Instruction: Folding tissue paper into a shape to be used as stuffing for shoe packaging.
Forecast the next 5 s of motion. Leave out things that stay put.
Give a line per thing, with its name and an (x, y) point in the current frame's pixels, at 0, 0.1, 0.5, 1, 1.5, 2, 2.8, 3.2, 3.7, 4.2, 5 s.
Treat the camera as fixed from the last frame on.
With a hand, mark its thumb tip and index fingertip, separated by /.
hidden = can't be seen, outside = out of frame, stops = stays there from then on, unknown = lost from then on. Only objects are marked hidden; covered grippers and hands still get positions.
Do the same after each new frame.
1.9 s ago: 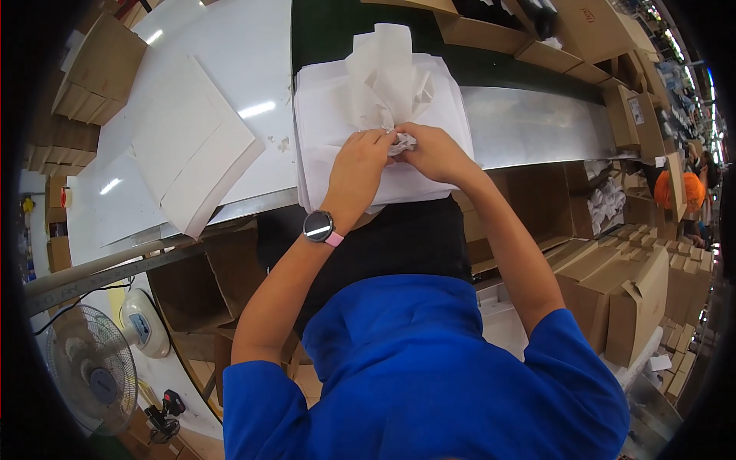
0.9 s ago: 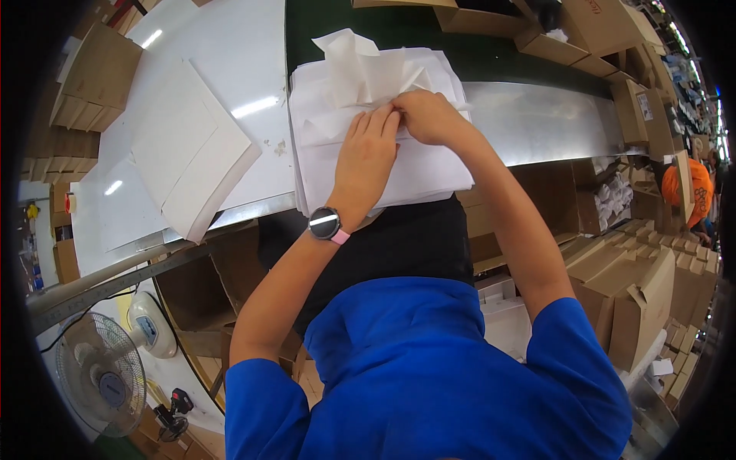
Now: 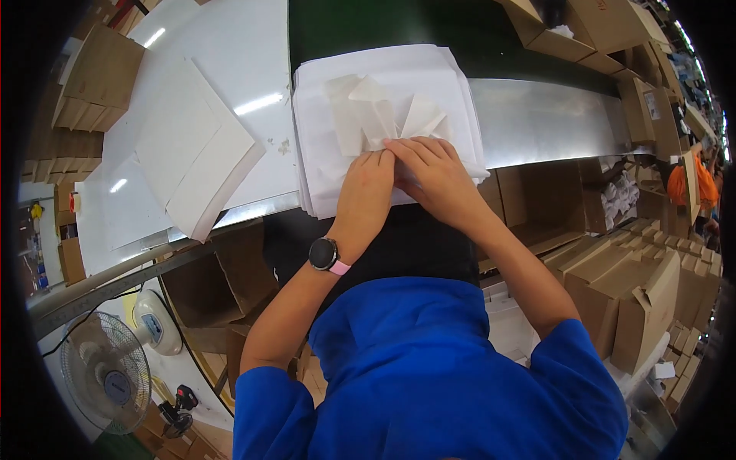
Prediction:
cream tissue paper sheet: (377, 117) (376, 117) (355, 116) (377, 127) (383, 123) (397, 110) hidden hidden hidden hidden hidden
white wrapping tissue sheet: (397, 167) (395, 165) (394, 170) (399, 159) (399, 151) (393, 133) (391, 114) (396, 96) (346, 90) (358, 183) (338, 208)
left hand: (386, 178)/(392, 160) (384, 178)/(391, 159) (386, 176)/(391, 159) (383, 167)/(392, 146) (388, 162)/(388, 138) (383, 137)/(386, 123) (380, 114)/(381, 92) (376, 99)/(383, 81) (353, 128)/(336, 103) (359, 156)/(361, 135) (332, 176)/(351, 153)
right hand: (404, 184)/(387, 145) (405, 179)/(388, 143) (379, 131)/(370, 112) (399, 162)/(393, 134) (401, 160)/(395, 139) (398, 136)/(397, 128) (394, 123)/(393, 99) (412, 91)/(421, 71) (374, 114)/(382, 87) (369, 201)/(363, 173) (344, 241)/(330, 240)

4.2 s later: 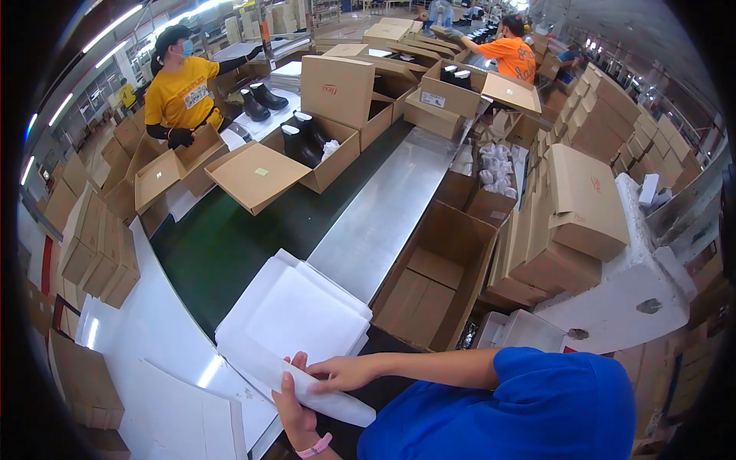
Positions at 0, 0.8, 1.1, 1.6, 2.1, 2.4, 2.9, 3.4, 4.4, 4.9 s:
white wrapping tissue sheet: (301, 385) (300, 408) (301, 391) (299, 377) (326, 393) (330, 409) (291, 396) (299, 383) (313, 401) (316, 396)
left hand: (283, 373)/(279, 356) (279, 395)/(282, 372) (274, 391)/(296, 367) (330, 414)/(315, 372) (337, 408)/(342, 383) (304, 400)/(313, 377) (268, 400)/(273, 378) (300, 393)/(277, 380) (315, 403)/(293, 383) (319, 399)/(294, 379)
right hand: (311, 392)/(300, 377) (315, 423)/(303, 429) (308, 409)/(281, 382) (312, 408)/(292, 341) (294, 373)/(276, 370) (322, 409)/(294, 397) (317, 410)/(285, 390) (311, 384)/(300, 364) (324, 408)/(300, 389) (329, 403)/(298, 384)

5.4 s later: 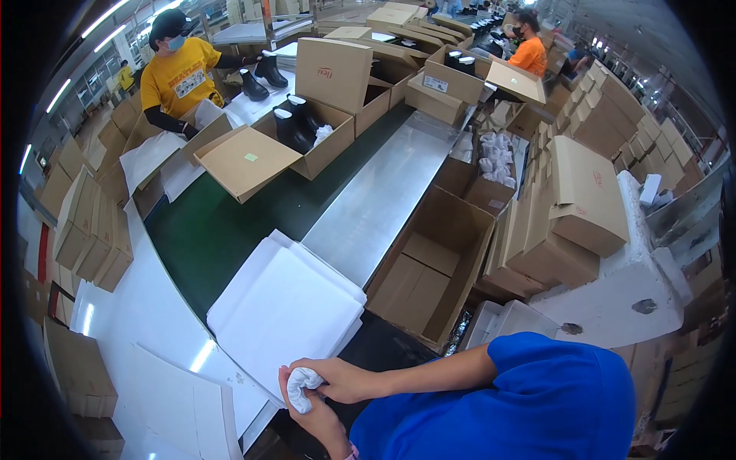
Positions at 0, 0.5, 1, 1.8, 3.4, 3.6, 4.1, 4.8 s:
white wrapping tissue sheet: (302, 386) (301, 390) (300, 409) (338, 400) (307, 160) stops
left hand: (305, 382)/(280, 370) (322, 387)/(269, 372) (316, 412)/(270, 370) (363, 397)/(315, 368) (219, 428)/(213, 418) (194, 429)/(187, 424) (204, 421)/(192, 419) (209, 419)/(197, 418)
right hand: (312, 392)/(286, 370) (307, 399)/(280, 363) (309, 401)/(283, 389) (320, 354)/(319, 388) (338, 249)/(339, 228) (333, 260)/(333, 237) stops

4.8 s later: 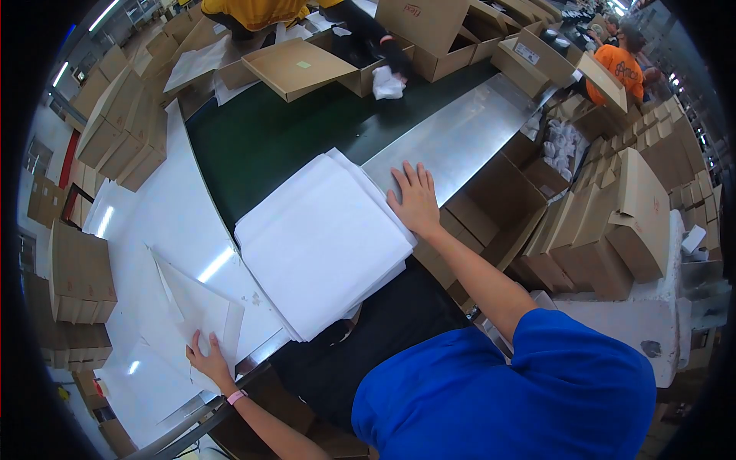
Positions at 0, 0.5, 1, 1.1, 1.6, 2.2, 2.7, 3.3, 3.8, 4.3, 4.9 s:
cream tissue paper sheet: (187, 310) (183, 312) (183, 310) (182, 317) (163, 337) (166, 334) (154, 358) (190, 339) (213, 320) (216, 324) (215, 327)
left hand: (207, 336)/(195, 333) (187, 346)/(185, 344) (206, 336)/(200, 330) (206, 339)/(197, 336) (199, 349)/(179, 336) (208, 330)/(196, 329) (179, 343)/(179, 348) (229, 330)/(222, 327) (253, 329)/(248, 330) (260, 340)/(264, 335) (241, 352)/(243, 352)

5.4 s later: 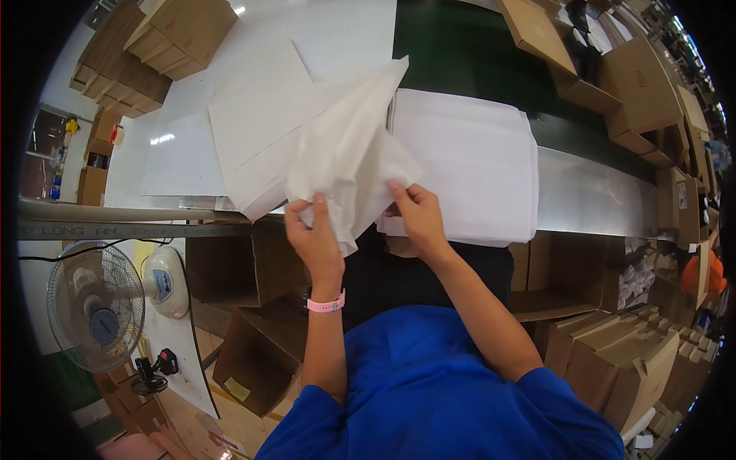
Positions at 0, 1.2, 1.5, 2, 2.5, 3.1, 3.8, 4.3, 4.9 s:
cream tissue paper sheet: (348, 155) (515, 180) (481, 133) (504, 176) (500, 156) (491, 150) (473, 151) (469, 142) (464, 136)
white wrapping tissue sheet: (463, 164) (463, 164) (463, 164) (463, 164) (463, 164) (463, 164) (463, 164) (481, 199) (486, 188)
left hand: (321, 197)/(317, 201) (496, 259)/(474, 197) (468, 211)/(461, 192) (481, 200)/(480, 197) (466, 214)/(477, 199) (434, 223)/(439, 211) (436, 205)/(433, 199) (472, 203)/(478, 170) (469, 169)/(451, 165)
right hand: (392, 182)/(382, 190) (519, 202)/(516, 179) (463, 237)/(473, 195) (473, 252)/(495, 197) (466, 257)/(504, 191) (488, 216)/(487, 186) (473, 219)/(469, 182) (479, 194)/(472, 173) (476, 177)/(476, 157)

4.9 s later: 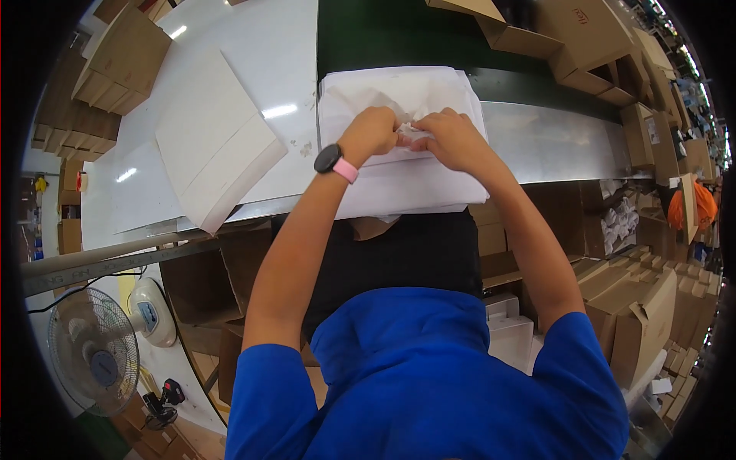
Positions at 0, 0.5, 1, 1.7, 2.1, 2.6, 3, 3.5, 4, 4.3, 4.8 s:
cream tissue paper sheet: (397, 106) (385, 107) (388, 98) (402, 131) (394, 128) hidden hidden hidden hidden hidden hidden
white wrapping tissue sheet: (403, 149) (435, 139) (421, 133) (425, 157) (413, 139) (414, 128) (416, 114) (399, 99) (370, 107) (362, 136) (353, 196)
left hand: (408, 138)/(390, 137) (412, 148)/(413, 121) (406, 143)/(407, 116) (413, 170)/(413, 143) (401, 151)/(400, 135) (404, 138)/(401, 125) (410, 126)/(410, 112) (393, 118)/(397, 104) (387, 149)/(380, 135) (390, 161)/(386, 141) (355, 165)/(375, 171)
right hand: (416, 144)/(414, 124) (420, 129)/(417, 125) (427, 136)/(423, 114) (424, 159)/(421, 155) (423, 139)/(428, 130) (420, 131)/(420, 126) (415, 122)/(413, 115) (404, 125)/(400, 97) (395, 143)/(399, 113) (387, 188)/(392, 154) (417, 216)/(410, 175)

